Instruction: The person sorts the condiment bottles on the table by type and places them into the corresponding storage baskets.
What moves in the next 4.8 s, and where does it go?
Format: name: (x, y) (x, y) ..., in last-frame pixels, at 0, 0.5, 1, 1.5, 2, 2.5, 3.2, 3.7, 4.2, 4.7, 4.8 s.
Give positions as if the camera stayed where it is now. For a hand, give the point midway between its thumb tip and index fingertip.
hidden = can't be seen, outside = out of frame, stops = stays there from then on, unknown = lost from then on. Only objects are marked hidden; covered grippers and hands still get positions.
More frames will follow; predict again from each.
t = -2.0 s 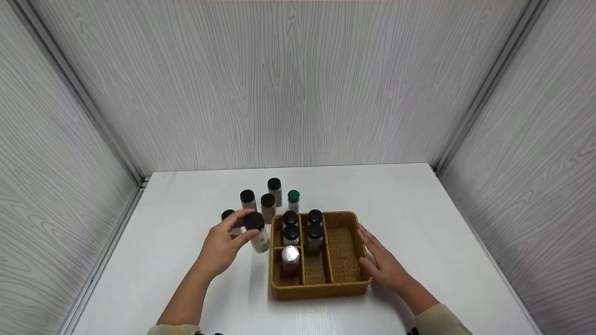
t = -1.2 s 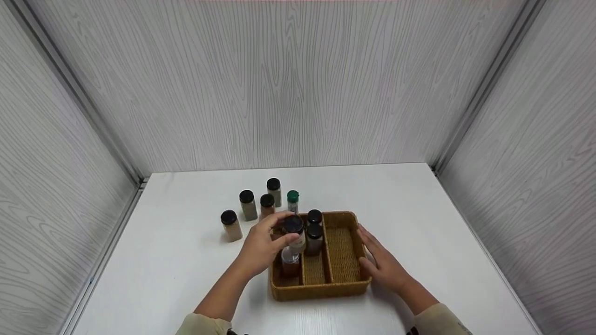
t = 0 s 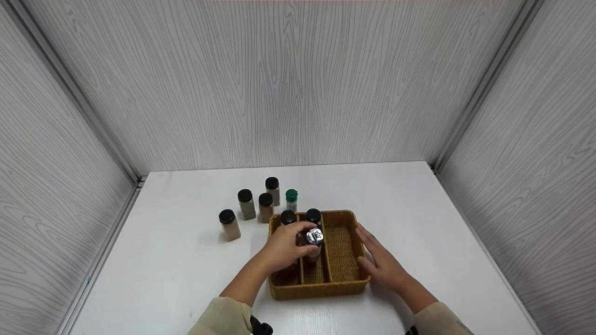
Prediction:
left hand: (314, 232) (312, 240) (312, 238) (311, 237) (312, 237) (310, 233) (264, 212) (237, 207) (228, 209) stops

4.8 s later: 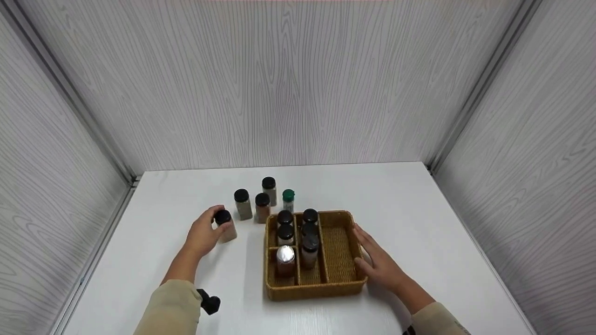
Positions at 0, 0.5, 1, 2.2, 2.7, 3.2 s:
black-capped bottle of tan powder: (225, 225) (226, 227) (226, 228) (243, 226) (254, 212) (273, 205)
left hand: (224, 210) (224, 212) (224, 213) (241, 206) (253, 194) (272, 186)

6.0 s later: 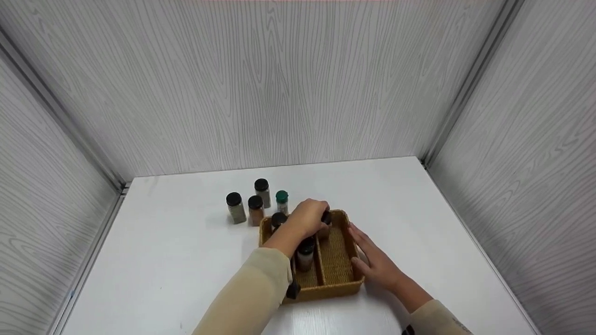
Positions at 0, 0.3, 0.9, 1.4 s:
left hand: (324, 215) (324, 212) (330, 210) (297, 191)

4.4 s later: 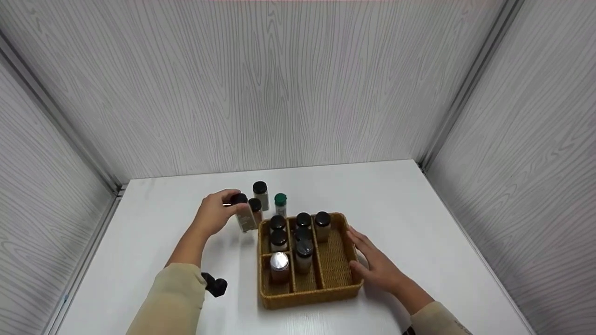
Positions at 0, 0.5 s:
black-capped bottle of greenish herbs: (243, 212) (257, 206)
left hand: (242, 194) (257, 186)

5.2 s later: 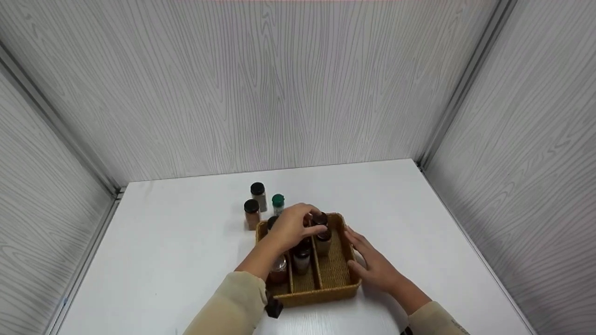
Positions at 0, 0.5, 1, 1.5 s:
left hand: (320, 217) (290, 202) (262, 195) (254, 200)

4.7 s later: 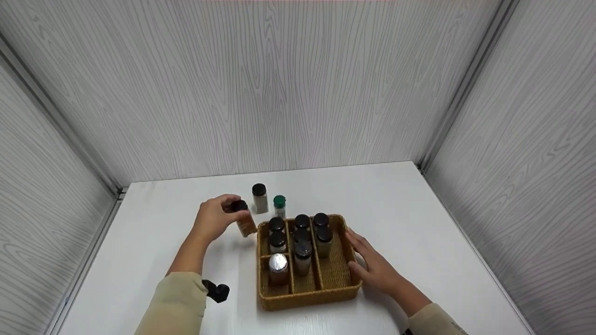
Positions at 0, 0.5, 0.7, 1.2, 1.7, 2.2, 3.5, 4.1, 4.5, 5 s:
black-capped bottle of reddish-brown spice: (243, 218) (241, 218) (242, 220) (247, 228) (256, 240) (265, 256) (279, 277) (278, 281) stops
left hand: (242, 202) (239, 200) (241, 203) (248, 212) (256, 224) (266, 241) (282, 268) (282, 277) stops

